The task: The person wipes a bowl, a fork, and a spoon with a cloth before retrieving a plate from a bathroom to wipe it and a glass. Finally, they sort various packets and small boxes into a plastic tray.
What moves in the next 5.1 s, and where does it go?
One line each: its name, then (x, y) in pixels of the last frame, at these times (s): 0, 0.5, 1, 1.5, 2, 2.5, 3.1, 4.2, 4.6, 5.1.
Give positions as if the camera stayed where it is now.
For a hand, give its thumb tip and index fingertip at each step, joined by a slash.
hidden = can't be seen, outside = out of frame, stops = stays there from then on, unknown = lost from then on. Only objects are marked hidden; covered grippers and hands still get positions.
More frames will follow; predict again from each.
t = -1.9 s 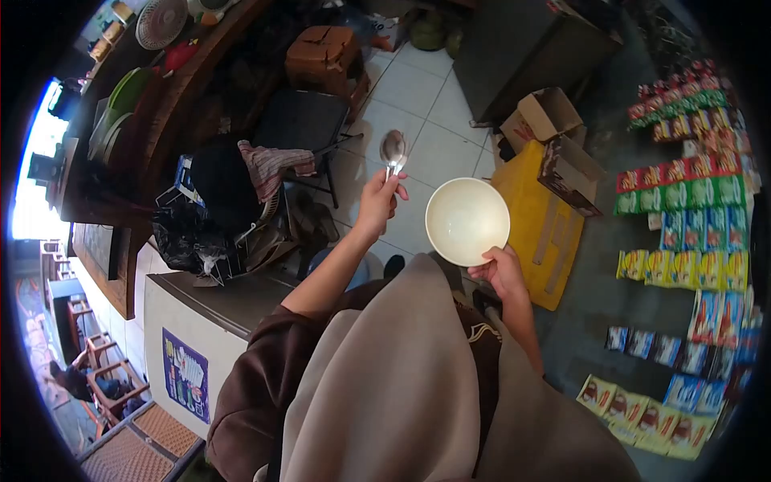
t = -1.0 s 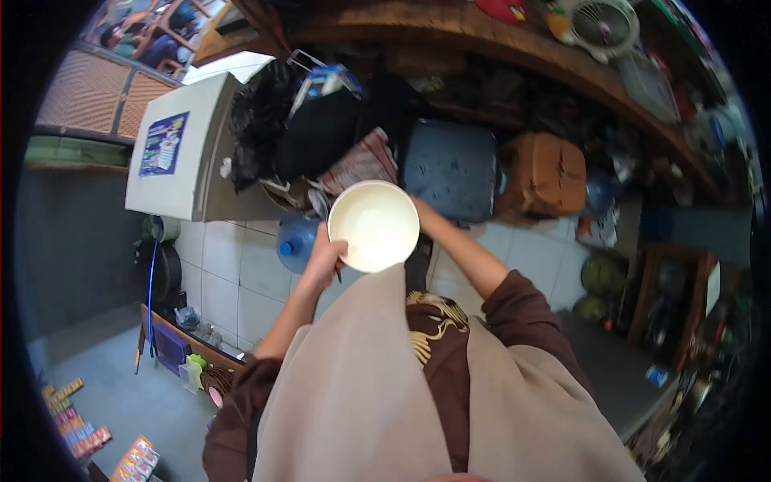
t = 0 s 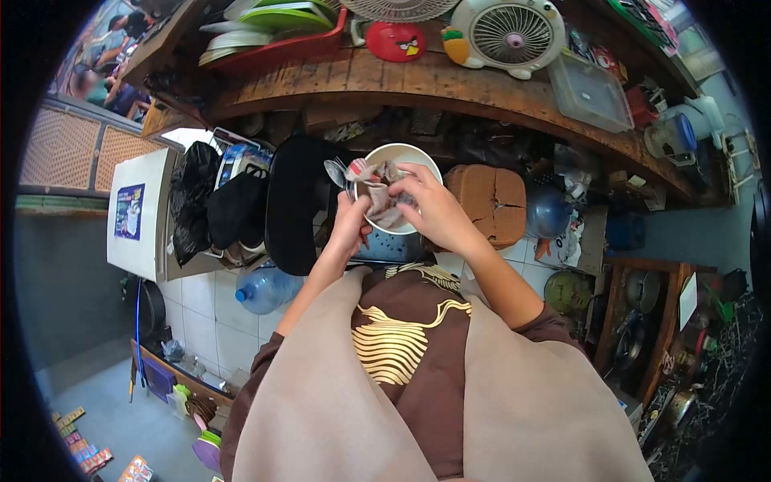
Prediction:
cream bowl: (402, 187) (446, 196) (461, 187) (455, 194) (467, 207) (477, 208) (478, 201) (487, 230) (479, 176) (522, 199)
metal spoon: (342, 182) (392, 171) (403, 166) (403, 163) (425, 161) (438, 160) (435, 153) (479, 169) (468, 162) (454, 153)
metal fork: (347, 177) (399, 169) (408, 163) (409, 161) (431, 159) (444, 160) (440, 153) (487, 172) (432, 153) (471, 185)
red and white striped cloth: (381, 193) (424, 196) (437, 183) (440, 185) (441, 194) (440, 203) (435, 210) (487, 186) (490, 195) (480, 172)
left hand: (370, 196)/(364, 190) (417, 211)/(408, 193) (434, 210)/(423, 186) (424, 207)/(416, 183) (431, 211)/(428, 185) (443, 212)/(440, 184) (452, 186)/(435, 179) (482, 203)/(490, 208) (444, 151)/(468, 159) (477, 170)/(489, 179)
right hand: (399, 218)/(394, 202) (432, 222)/(426, 197) (458, 191)/(465, 176) (464, 198)/(468, 185) (463, 199)/(464, 186) (460, 218)/(459, 207) (443, 242)/(450, 211) (493, 211)/(512, 177) (473, 228)/(480, 207) (502, 206)/(508, 178)

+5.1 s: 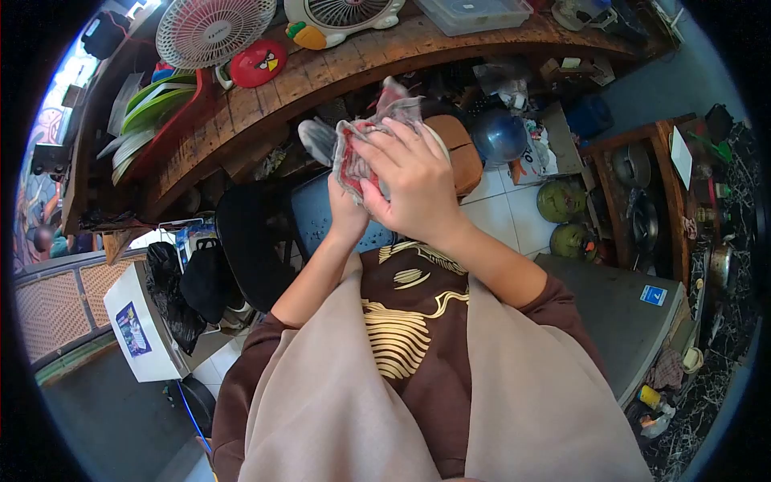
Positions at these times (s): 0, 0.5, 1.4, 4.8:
cream bowl: (416, 147) (380, 151) (166, 164) hidden
metal spoon: (319, 145) (418, 179) (131, 202) hidden
metal fork: (364, 160) (418, 172) (137, 192) hidden
red and white striped cloth: (373, 141) (424, 175) (180, 144) hidden
left hand: (348, 147)/(373, 147) (390, 195)/(390, 180) (150, 210)/(148, 194) unknown
right hand: (381, 170)/(372, 139) (426, 148)/(396, 149) (181, 168)/(173, 140) unknown

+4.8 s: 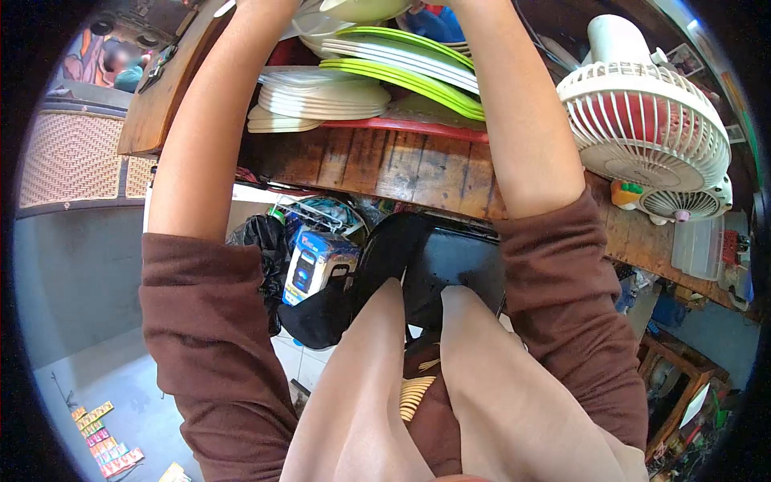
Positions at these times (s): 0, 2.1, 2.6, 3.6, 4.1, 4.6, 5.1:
metal spoon: hidden hidden (421, 230) (594, 411) (584, 445) (631, 431) (665, 415)
metal fork: hidden hidden (440, 216) (597, 415) (591, 454) (629, 458) (668, 421)
red and white striped cloth: hidden (426, 28) (507, 235) (613, 406) (611, 449) (623, 471) (659, 434)

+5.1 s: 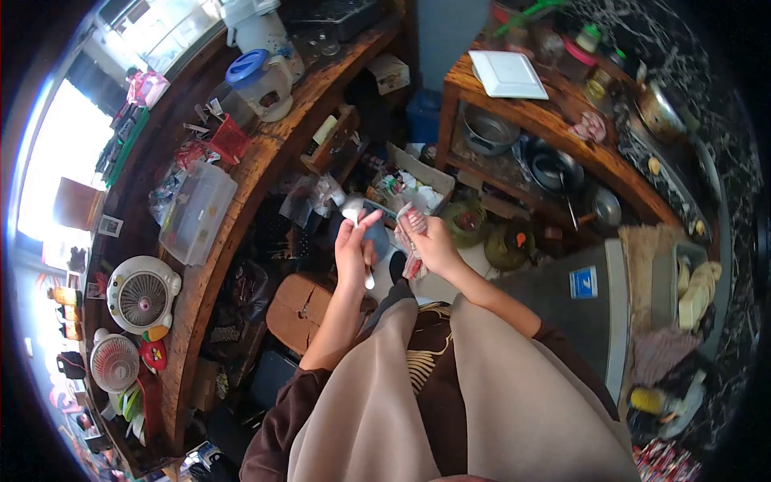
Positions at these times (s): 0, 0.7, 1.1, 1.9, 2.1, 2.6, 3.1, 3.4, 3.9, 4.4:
metal spoon: (360, 235) (261, 112) (168, 143) (256, 138) (306, 154) (296, 145) (295, 134) (274, 147) (180, 140) (204, 113)
metal fork: (385, 214) (298, 121) (214, 121) hidden hidden hidden hidden hidden hidden hidden
red and white striped cloth: (411, 234) (316, 119) (324, 114) (298, 114) (282, 110) (279, 121) (284, 148) (280, 149) (300, 145) (323, 133)
left hand: (361, 222)/(364, 212) (279, 111)/(282, 112) (187, 126)/(191, 126) (251, 139)/(264, 141) (308, 144)/(316, 155) (298, 156)/(312, 156) (307, 180)/(310, 191) (260, 138)/(274, 136) (153, 150)/(162, 143) (205, 107)/(203, 110)
right hand: (405, 216)/(400, 229) (313, 132)/(321, 136) (323, 125)/(331, 132) (317, 97)/(304, 121) (292, 121)/(290, 121) (286, 113)/(285, 122) (293, 148)/(290, 149) (281, 165)/(285, 170) (309, 155)/(309, 155) (333, 145)/(332, 144)

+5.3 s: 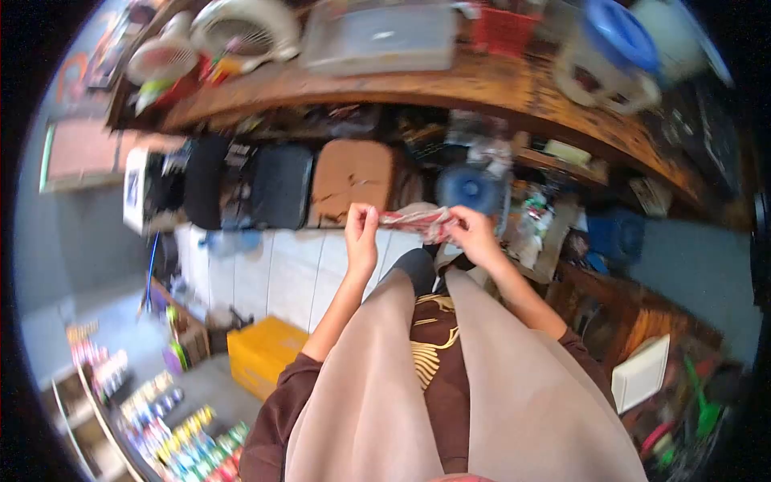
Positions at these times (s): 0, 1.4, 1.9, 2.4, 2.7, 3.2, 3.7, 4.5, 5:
red and white striped cloth: (417, 222) (177, 248) (177, 212) (166, 232) hidden hidden hidden hidden hidden
left hand: (374, 209)/(373, 214) (186, 259)/(189, 259) (200, 223)/(193, 221) (162, 263)/(160, 264) (159, 336)/(163, 335) (142, 317)/(145, 313) (117, 282)/(119, 279) (103, 235)/(104, 231) (111, 196)/(113, 194)
right hand: (447, 228)/(443, 220) (191, 208)/(189, 203) (190, 212)/(183, 205) (160, 241)/(164, 233) (142, 286)/(143, 284) (139, 303)/(138, 301) (123, 263)/(123, 259) (104, 227)/(104, 221) (105, 184)/(106, 180)

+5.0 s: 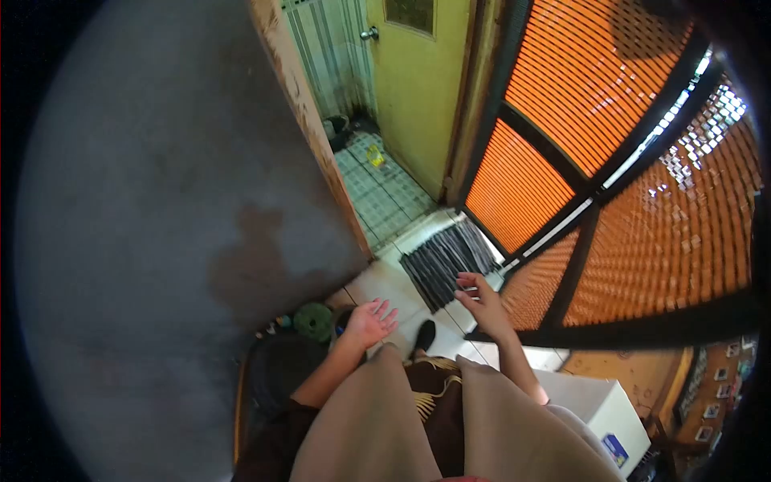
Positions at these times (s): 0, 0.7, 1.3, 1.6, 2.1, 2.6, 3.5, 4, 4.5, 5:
lime green square plate: hidden (289, 228) (289, 228) (289, 228) (289, 228) (286, 228) (274, 186) (258, 116) (346, 83) (421, 180)
clear drinking glass: hidden hidden (288, 245) (288, 245) (288, 245) (291, 250) (303, 226) (334, 184) (432, 171) (476, 205)
left hand: (377, 296)/(382, 294) (364, 124)/(364, 125) (343, 117)/(339, 121) (311, 146)/(307, 150) (282, 207)/(277, 210) (282, 248)/(282, 249) (298, 221)/(303, 222) (335, 175)/(344, 179) (422, 150)/(425, 158) (486, 188)/(481, 193)
right hand: (457, 293)/(461, 274) (401, 136)/(404, 129) (387, 97)/(383, 97) (352, 101)/(348, 104) (303, 172)/(304, 175) (301, 225)/(305, 224) (291, 177)/(290, 178) (257, 104)/(253, 110) (309, 85)/(311, 94) (394, 162)/(395, 184)

